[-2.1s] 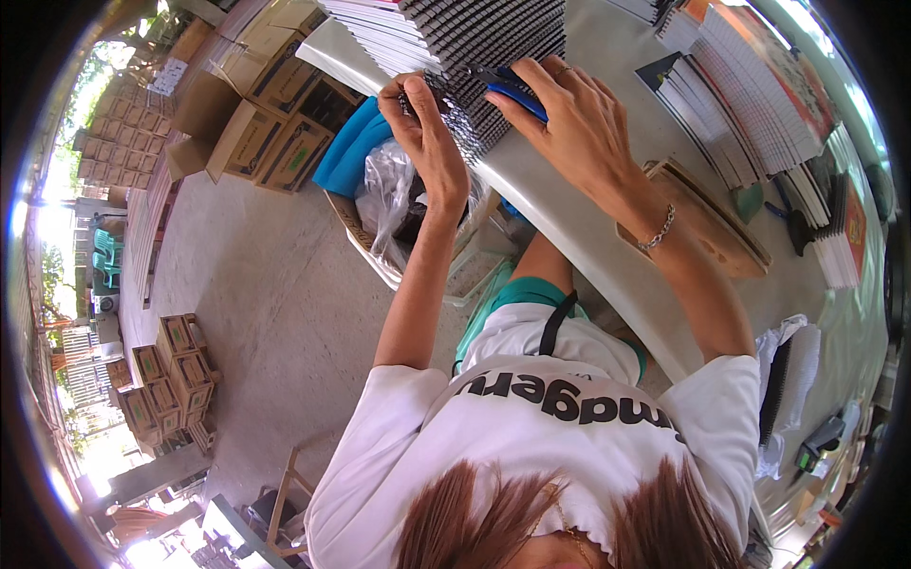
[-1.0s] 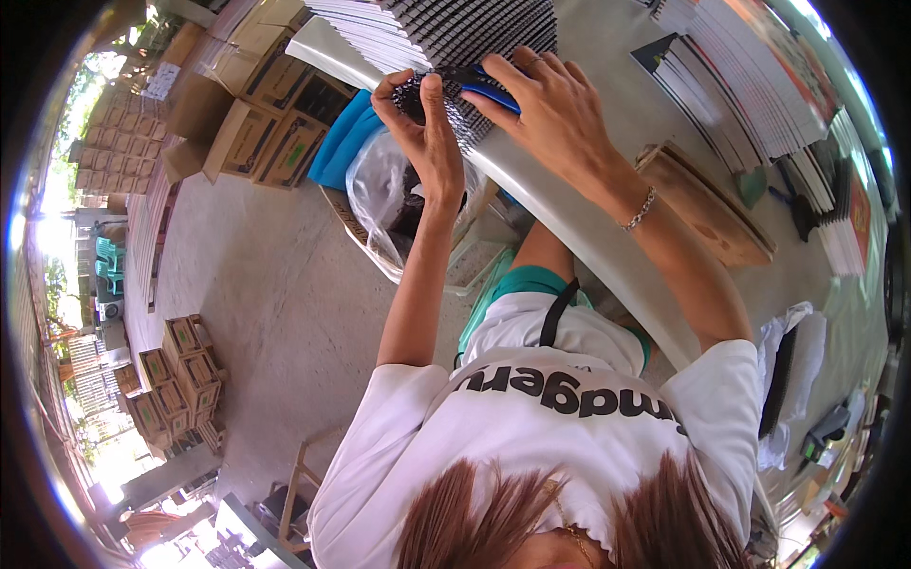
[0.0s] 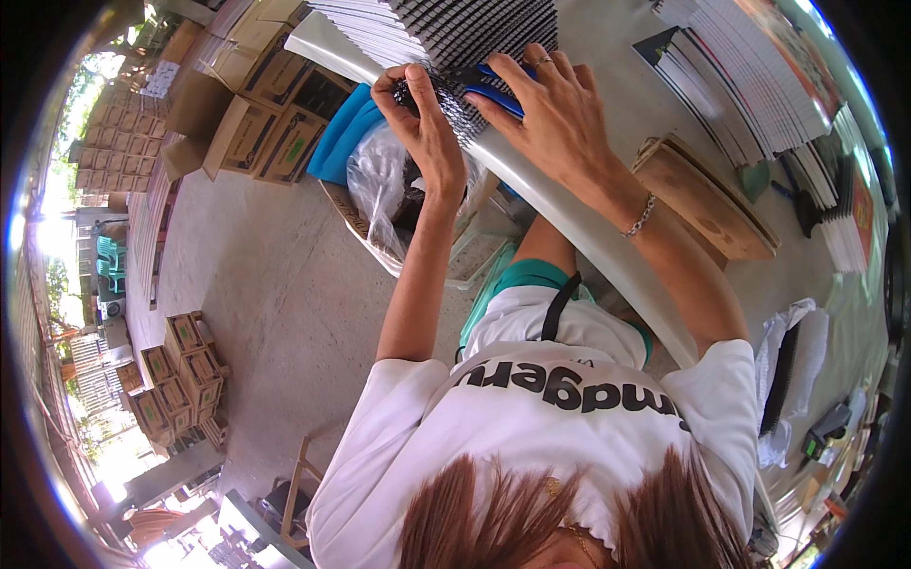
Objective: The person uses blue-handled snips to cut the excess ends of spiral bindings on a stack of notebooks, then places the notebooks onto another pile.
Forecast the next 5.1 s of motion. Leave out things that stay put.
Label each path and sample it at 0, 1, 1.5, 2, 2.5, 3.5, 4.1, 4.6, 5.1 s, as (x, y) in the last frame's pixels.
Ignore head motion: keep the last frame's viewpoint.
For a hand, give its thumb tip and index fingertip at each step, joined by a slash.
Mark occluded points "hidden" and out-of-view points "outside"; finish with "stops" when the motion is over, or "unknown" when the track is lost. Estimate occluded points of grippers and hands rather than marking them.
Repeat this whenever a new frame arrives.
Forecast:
blue-handled snips: (488, 88) (487, 95) (496, 99) (491, 100) (494, 105) (644, 124) (632, 136) (631, 138) (548, 117)
bunch of black spiral offcuts: (403, 95) (417, 95) (410, 98) (422, 99) (417, 103) (422, 117) hidden hidden hidden
waste bin lined with a clear plastic bag: (404, 201) (404, 201) (404, 201) (404, 201) (404, 201) (404, 201) (404, 201) (425, 201) (433, 209)
left hand: (414, 71)/(412, 73) (434, 76)/(416, 72) (408, 78)/(412, 74) (438, 84)/(422, 77) (423, 87)/(422, 79) (374, 105)/(405, 94) (449, 184)/(425, 167) (473, 229)/(472, 222) (447, 136)/(425, 127)
right hand: (475, 103)/(496, 64) (473, 109)/(494, 78) (484, 112)/(510, 82) (480, 118)/(501, 98) (482, 122)/(505, 87) (633, 125)/(652, 115) (623, 138)/(643, 125) (621, 142)/(641, 126) (539, 133)/(562, 103)

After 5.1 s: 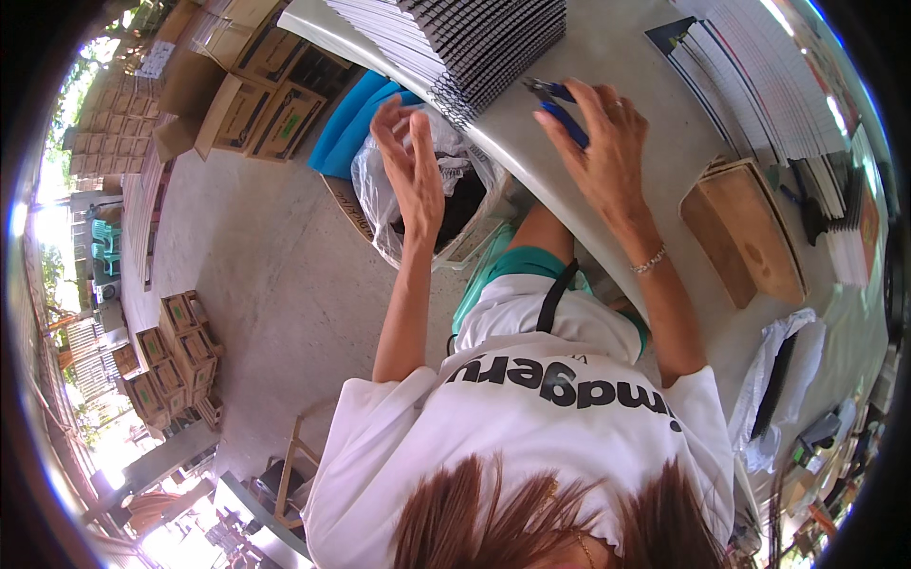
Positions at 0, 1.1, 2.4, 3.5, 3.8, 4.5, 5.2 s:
blue-handled snips: (552, 101) (497, 88) (513, 100) (500, 102) (500, 103) (508, 109) (510, 112)
left hand: (442, 118)/(419, 108) (444, 87)/(437, 73) (423, 95)/(438, 83) (448, 97)/(447, 88) (452, 96)/(451, 89) (452, 100)/(444, 93) (445, 106)/(441, 98)
right hand: (542, 118)/(567, 88) (483, 108)/(506, 71) (498, 113)/(524, 89) (489, 121)/(510, 88) (490, 119)/(512, 88) (495, 122)/(519, 92) (501, 125)/(521, 99)

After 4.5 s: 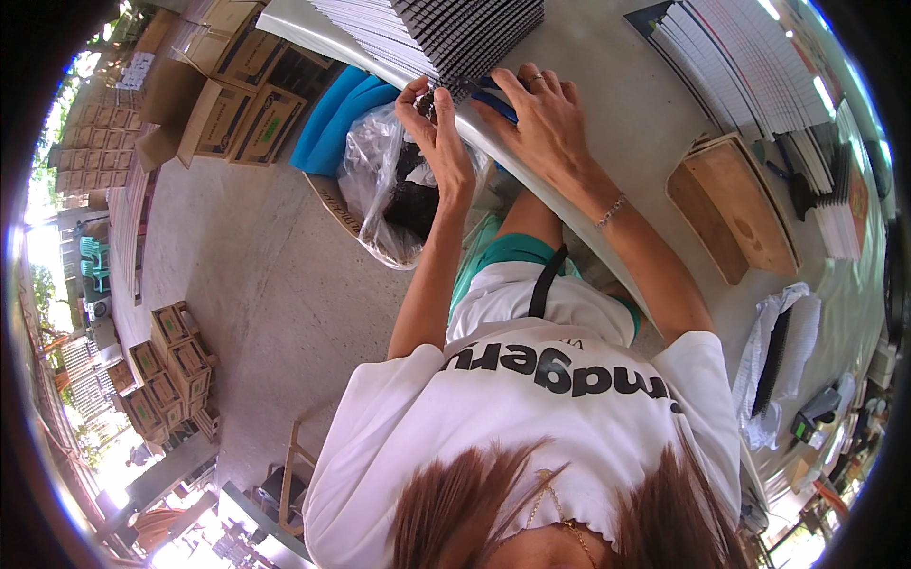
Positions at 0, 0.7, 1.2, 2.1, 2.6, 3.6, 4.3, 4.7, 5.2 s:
blue-handled snips: (488, 95) (490, 99) (492, 101) (493, 106) (489, 107) (496, 110) (484, 107) (510, 110) (566, 69)
bunch of black spiral offcuts: (424, 104) (420, 110) (423, 112) (431, 118) (429, 117) (430, 127) (435, 124) (411, 152) hidden
left hand: (431, 89)/(424, 82) (425, 95)/(421, 88) (437, 96)/(429, 91) (445, 102)/(430, 96) (452, 104)/(437, 97) (451, 112)/(433, 106) (463, 108)/(446, 103) (433, 143)/(423, 136) (366, 105)/(345, 84)
right hand: (475, 108)/(498, 78) (482, 112)/(501, 85) (474, 118)/(498, 99) (483, 119)/(506, 96) (481, 117)/(501, 102) (490, 121)/(509, 99) (481, 114)/(498, 94) (502, 120)/(522, 103) (553, 86)/(573, 61)

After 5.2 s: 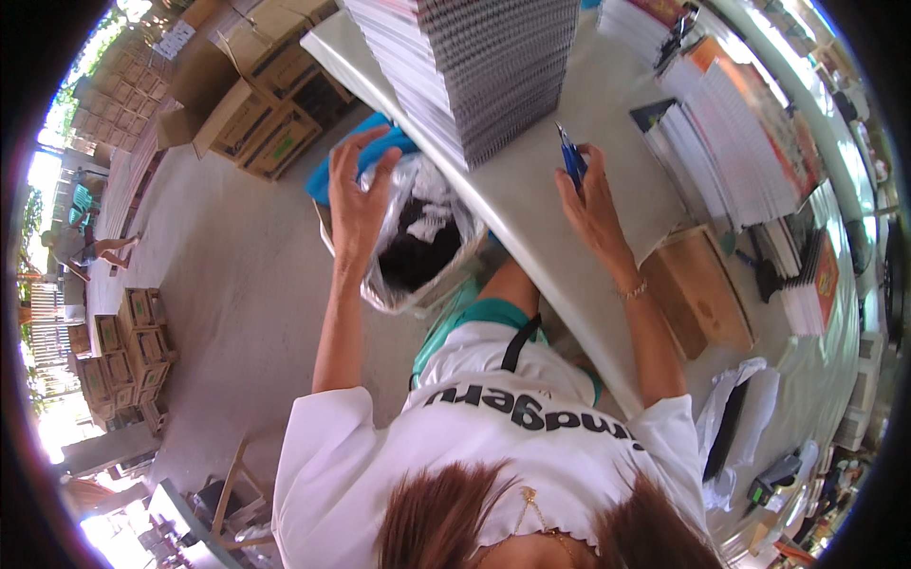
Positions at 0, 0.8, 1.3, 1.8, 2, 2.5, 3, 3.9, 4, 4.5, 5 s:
blue-handled snips: (571, 156) outside outside outside outside outside outside outside (445, 3) outside (473, 4)
left hand: (395, 154)/(381, 129) outside outside outside outside outside outside outside outside outside outside
right hand: (557, 170)/(578, 149) (503, 13)/outside (462, 24)/outside (453, 21)/outside (451, 19)/outside outside (447, 6)/outside (450, 12)/outside outside/(454, 22) (445, 24)/outside (455, 38)/outside

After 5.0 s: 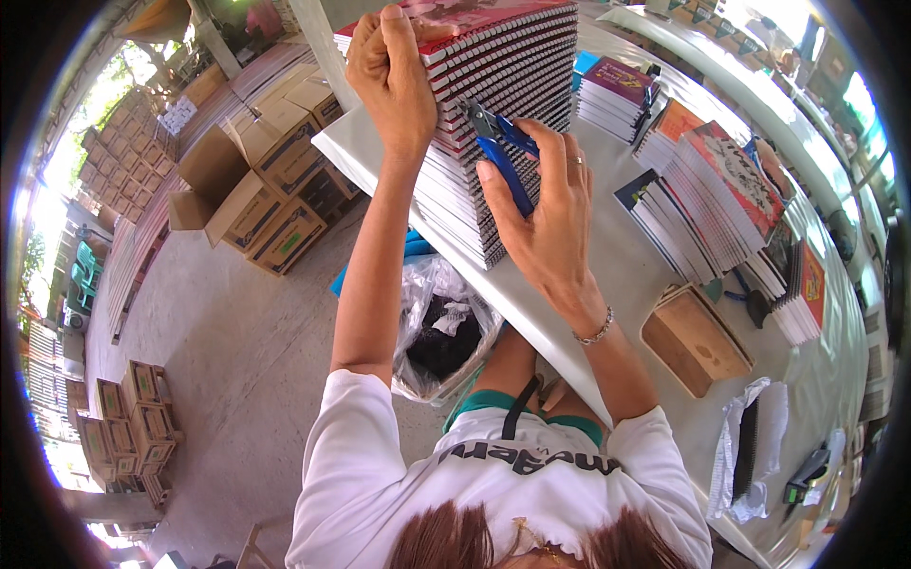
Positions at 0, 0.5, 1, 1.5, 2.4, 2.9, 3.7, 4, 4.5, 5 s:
blue-handled snips: (495, 139) (489, 142) (500, 148) (502, 157) (491, 168) (477, 186) (487, 187) (495, 180) (498, 192) (499, 197)
left hand: (386, 18)/(429, 31) (384, 17)/(426, 29) (383, 18)/(423, 30) (382, 12)/(422, 24) (381, 10)/(422, 28) (383, 9)/(418, 25) (378, 8)/(413, 24) (381, 6)/(415, 22) (361, 8)/(411, 22) (377, 1)/(417, 13)
right hand: (484, 170)/(521, 126) (484, 176)/(522, 127) (486, 174)/(511, 148) (491, 179)/(509, 162) (481, 196)/(513, 156) (484, 194)/(486, 182) (500, 180)/(478, 202) (493, 203)/(525, 165) (488, 213)/(521, 172) (488, 217)/(517, 183)

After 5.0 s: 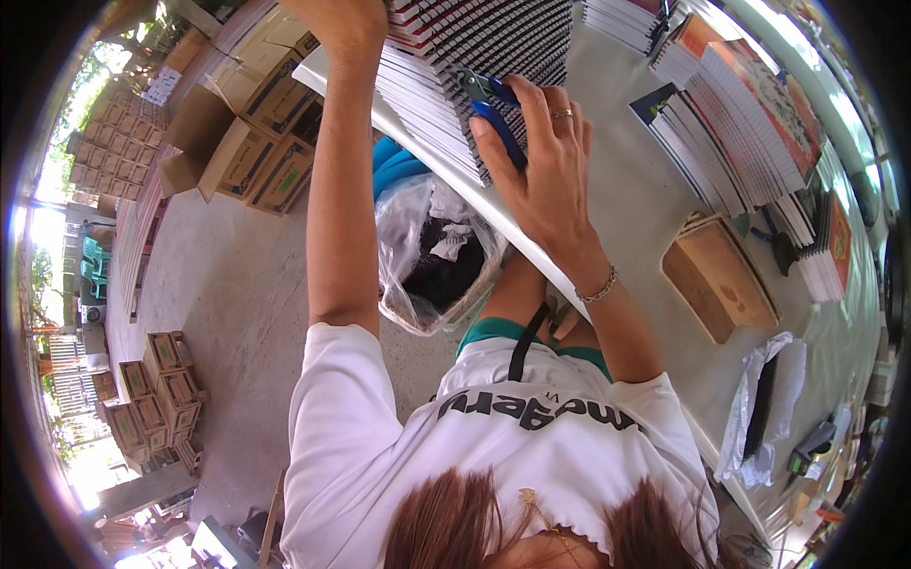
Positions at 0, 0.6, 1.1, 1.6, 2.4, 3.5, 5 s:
blue-handled snips: (487, 102) (487, 114) (493, 117) (495, 124) (486, 130) (488, 146) (491, 157)
right hand: (474, 126)/(509, 85) (477, 136)/(512, 98) (480, 141)/(504, 106) (479, 147)/(502, 114) (474, 154)/(509, 118) (471, 166)/(503, 134) (470, 177)/(503, 140)

